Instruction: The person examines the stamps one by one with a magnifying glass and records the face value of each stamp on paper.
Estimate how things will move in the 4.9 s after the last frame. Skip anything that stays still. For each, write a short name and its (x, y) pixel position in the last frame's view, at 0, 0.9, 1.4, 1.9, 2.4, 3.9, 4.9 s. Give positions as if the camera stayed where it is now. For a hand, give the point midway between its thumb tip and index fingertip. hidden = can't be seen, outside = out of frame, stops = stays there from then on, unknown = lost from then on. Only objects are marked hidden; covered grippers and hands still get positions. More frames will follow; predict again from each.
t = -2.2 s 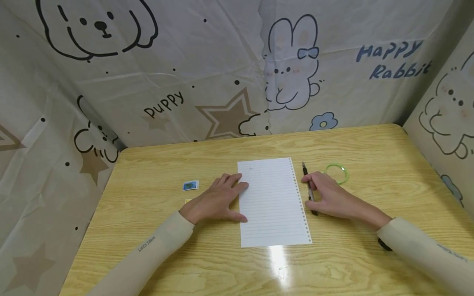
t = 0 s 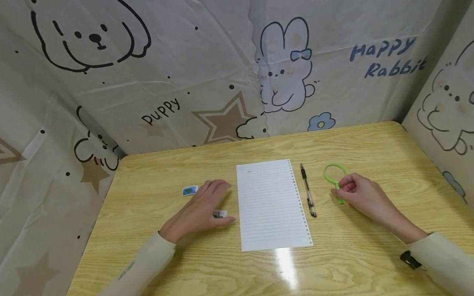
green magnifying glass: (336, 182) (333, 182) (335, 182) (331, 179) (323, 174) (295, 172) (243, 193)
left hand: (233, 202) (224, 206) (220, 208) (217, 208) (203, 215) (191, 223) (190, 224)
right hand: (333, 188) (336, 193) (337, 189) (335, 186) (328, 182) (304, 178) (264, 196)

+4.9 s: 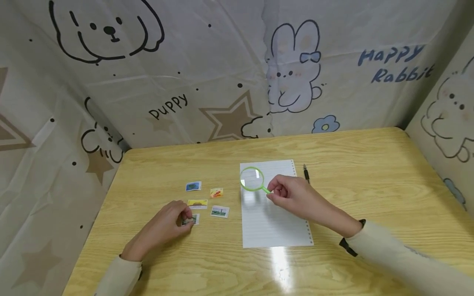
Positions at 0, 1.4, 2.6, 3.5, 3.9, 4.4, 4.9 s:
green magnifying glass: (260, 186) (215, 217) (207, 220) (220, 208) (234, 196) (249, 192) (262, 186)
right hand: (268, 194) (228, 220) (220, 225) (228, 212) (242, 204) (255, 201) (268, 196)

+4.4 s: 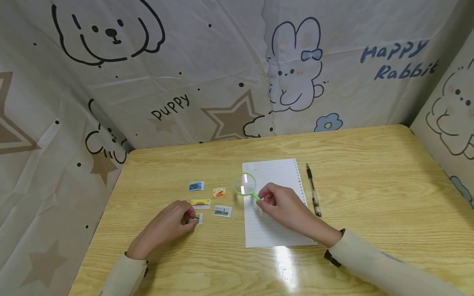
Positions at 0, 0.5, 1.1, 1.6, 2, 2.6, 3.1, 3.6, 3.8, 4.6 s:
green magnifying glass: (252, 192) (265, 186) (278, 183) (288, 179) (304, 176) (323, 171) (330, 169) (339, 166) (341, 168) (341, 176)
left hand: (196, 219) (195, 218) (196, 216) (196, 217) (196, 217) (201, 214) (210, 208) (217, 206) (220, 206) (237, 205)
right hand: (258, 200) (270, 195) (281, 192) (291, 189) (305, 186) (320, 181) (327, 178) (336, 176) (338, 177) (340, 184)

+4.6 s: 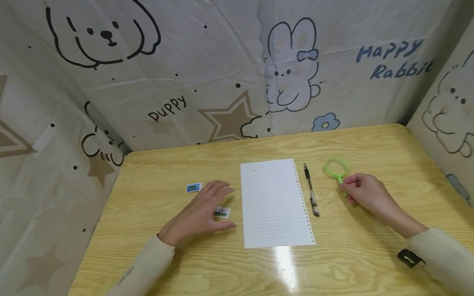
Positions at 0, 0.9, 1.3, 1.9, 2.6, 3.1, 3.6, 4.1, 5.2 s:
black pen: (311, 190) (311, 190) (311, 190) (311, 190) (311, 190) (311, 190) (313, 189) (315, 189) (335, 160)
left hand: (235, 206) (246, 208) stops
right hand: (338, 184) (336, 189) (335, 190) (338, 184) (318, 180) (309, 186) (308, 184) (307, 184) (315, 165)

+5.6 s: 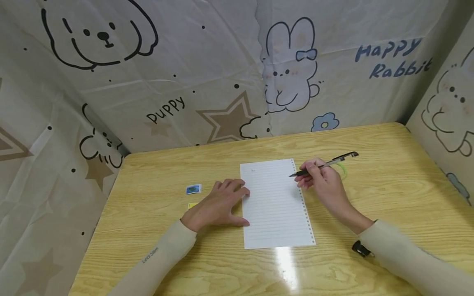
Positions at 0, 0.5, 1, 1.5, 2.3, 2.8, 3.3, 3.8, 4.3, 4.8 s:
black pen: (324, 165) (316, 160) (293, 158) (286, 155) (282, 157) (285, 156) (285, 157) (288, 156) stops
right hand: (302, 164) (289, 162) (274, 164) (268, 163) (267, 163) (269, 164) stops

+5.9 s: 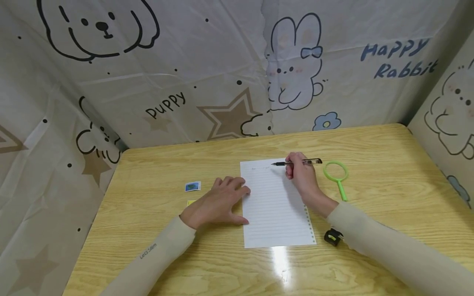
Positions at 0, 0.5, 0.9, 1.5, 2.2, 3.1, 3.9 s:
black pen: (296, 163) (292, 165) (290, 167) (293, 171) (306, 171) (312, 173) (316, 175)
left hand: (248, 207) (242, 204) (236, 202) (230, 203) (224, 203) (209, 203) (200, 205)
right hand: (286, 158) (282, 160) (285, 160) (286, 167) (296, 167) (301, 170) (303, 173)

